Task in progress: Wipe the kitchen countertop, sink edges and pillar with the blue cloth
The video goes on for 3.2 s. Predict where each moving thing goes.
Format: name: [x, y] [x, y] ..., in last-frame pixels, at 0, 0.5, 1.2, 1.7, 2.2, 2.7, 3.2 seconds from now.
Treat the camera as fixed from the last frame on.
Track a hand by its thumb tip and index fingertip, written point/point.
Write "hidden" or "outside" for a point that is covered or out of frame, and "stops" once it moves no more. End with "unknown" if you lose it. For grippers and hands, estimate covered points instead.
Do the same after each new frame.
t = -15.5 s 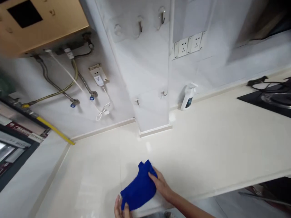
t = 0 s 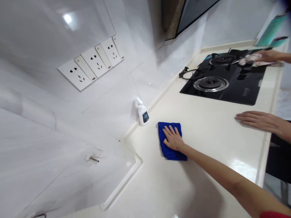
blue cloth: [172, 142] [139, 146] outside [229, 204] outside outside outside
right hand: [165, 139]/[162, 130] [135, 149]/[130, 144] outside [218, 198]/[208, 177] outside outside/[195, 216] outside

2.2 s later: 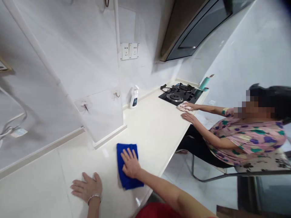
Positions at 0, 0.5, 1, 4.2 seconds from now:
blue cloth: [129, 165] [156, 160] [133, 166] [82, 148]
left hand: [94, 174]/[84, 174] [95, 176]/[86, 174] [121, 183]/[118, 171] [85, 143]/[84, 138]
right hand: [124, 167]/[122, 154] [156, 159]/[152, 150] [130, 163]/[132, 154] [152, 161]/[150, 155]

